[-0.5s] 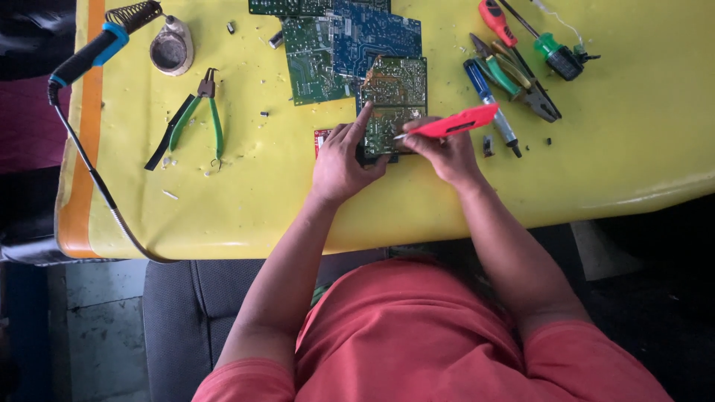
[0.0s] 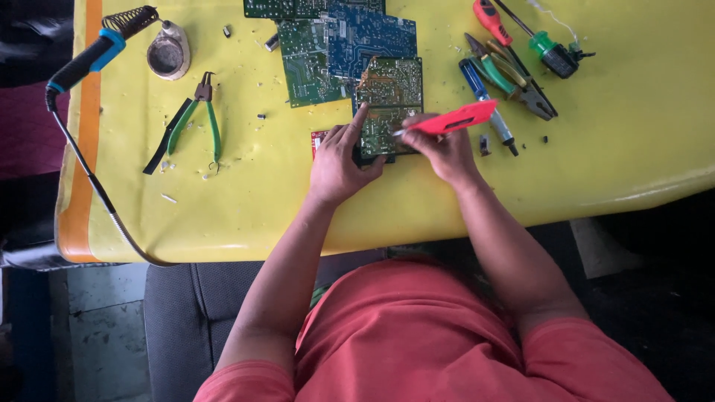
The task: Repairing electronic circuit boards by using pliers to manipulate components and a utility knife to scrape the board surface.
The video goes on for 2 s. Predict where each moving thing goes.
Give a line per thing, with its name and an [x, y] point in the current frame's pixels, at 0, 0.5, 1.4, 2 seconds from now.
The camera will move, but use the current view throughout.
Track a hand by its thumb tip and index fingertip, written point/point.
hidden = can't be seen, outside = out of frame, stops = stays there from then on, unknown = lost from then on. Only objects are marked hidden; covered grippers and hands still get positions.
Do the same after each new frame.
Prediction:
right hand: [400, 137]/[402, 124] [399, 142]/[400, 129] [395, 142]/[397, 132] [415, 123]/[415, 114]

